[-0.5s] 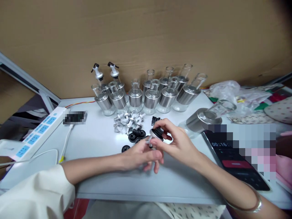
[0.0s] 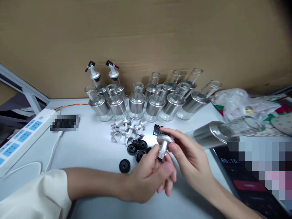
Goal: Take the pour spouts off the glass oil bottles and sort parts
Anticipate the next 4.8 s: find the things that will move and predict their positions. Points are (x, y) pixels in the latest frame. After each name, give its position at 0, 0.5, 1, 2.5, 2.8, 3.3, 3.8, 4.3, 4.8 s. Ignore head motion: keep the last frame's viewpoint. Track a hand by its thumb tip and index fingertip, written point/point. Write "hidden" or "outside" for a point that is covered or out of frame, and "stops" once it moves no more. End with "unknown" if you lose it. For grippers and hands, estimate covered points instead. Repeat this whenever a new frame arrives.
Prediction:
silver pour spout body: (164, 144) (171, 139) (161, 139) (172, 163) (172, 183) (156, 134) (154, 133) (154, 135) (154, 137)
black ribbed spout stopper: (167, 136) hidden hidden (171, 170) (170, 195) hidden hidden hidden hidden
small black spout lever: (161, 159) (172, 134) (170, 143) hidden hidden (167, 139) (167, 139) hidden hidden
left hand: (171, 160)/(169, 165) (176, 149)/(168, 139) (158, 137)/(160, 137) (183, 149)/(168, 168) (192, 166)/(170, 173) (161, 132)/(151, 134) (159, 130)/(149, 133) (159, 133)/(149, 134) (159, 134)/(150, 135)
right hand: (169, 143)/(161, 132) (177, 136)/(171, 153) (172, 143)/(166, 141) (179, 152)/(171, 159) (190, 161)/(183, 171) (171, 141)/(165, 141) (171, 143)/(171, 151) (165, 145)/(167, 154) (162, 158)/(155, 152)

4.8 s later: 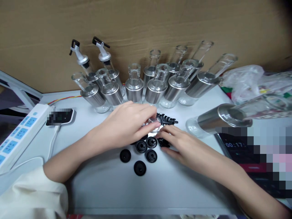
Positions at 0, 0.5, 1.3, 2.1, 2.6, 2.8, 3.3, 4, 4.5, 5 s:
silver pour spout body: (153, 125) (155, 127) (154, 128) (155, 128) (154, 127) (155, 128) (154, 128) (154, 127) (156, 127) (173, 131)
left hand: (159, 123)/(149, 124) (161, 126)/(152, 125) (161, 126)/(152, 127) (161, 127)/(152, 127) (161, 127)/(151, 127) (161, 126)/(151, 126) (160, 126)/(151, 126) (160, 125)/(150, 126) (160, 125)/(151, 126) (167, 132)/(162, 132)
right hand: (163, 146)/(156, 141) (161, 143)/(158, 146) (173, 146)/(162, 140) (170, 148)/(163, 140) (166, 148)/(159, 146) (167, 145)/(163, 147) (168, 144)/(166, 148) (179, 143)/(171, 138) (173, 143)/(172, 139) (181, 134)/(172, 132)

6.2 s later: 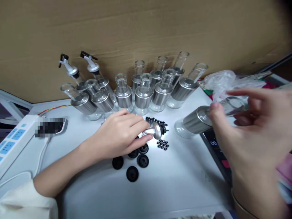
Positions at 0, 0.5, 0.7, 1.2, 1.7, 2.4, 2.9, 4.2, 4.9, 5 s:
silver pour spout body: (154, 131) (155, 148) (150, 153) (120, 137) (117, 137) (123, 113) (143, 117) (149, 127) (146, 123) (146, 122)
black ribbed spout stopper: (163, 130) (167, 151) (162, 157) (146, 150) (130, 142) (132, 113) (149, 118) hidden (154, 124) (153, 125)
glass oil bottle with steel sleeve: (201, 119) (195, 113) (207, 104) (91, 20) (119, 80) (118, 78) stops
left hand: (152, 135)/(144, 133) (148, 147)/(140, 150) (143, 155)/(135, 155) (111, 140)/(111, 145) (107, 138)/(108, 143) (118, 111)/(117, 119) (137, 120)/(136, 117) (147, 137)/(143, 126) (141, 122)/(132, 123) (140, 118)/(131, 123)

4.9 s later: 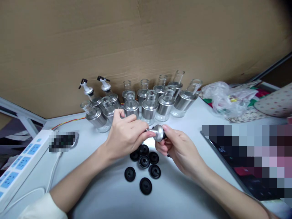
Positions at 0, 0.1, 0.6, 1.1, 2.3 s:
silver pour spout body: (156, 133) (157, 132) (152, 135) (138, 124) (158, 134)
black ribbed spout stopper: (164, 133) (163, 134) (163, 137) (149, 125) (168, 135)
left hand: (153, 132)/(143, 133) (152, 128)/(143, 134) (149, 123)/(134, 140) (132, 108)/(121, 130) (154, 132)/(142, 135)
right hand: (160, 123)/(161, 144) (161, 126)/(160, 145) (156, 141)/(154, 136) (183, 127)/(185, 130) (165, 137)/(169, 134)

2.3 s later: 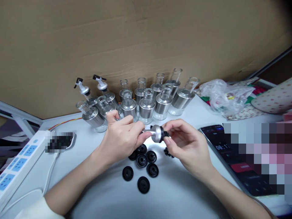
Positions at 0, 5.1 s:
silver pour spout body: (155, 133) (115, 124)
black ribbed spout stopper: (164, 134) (116, 166)
left hand: (150, 132)/(138, 134) (110, 124)/(108, 125)
right hand: (161, 137)/(165, 133) (141, 176)/(136, 176)

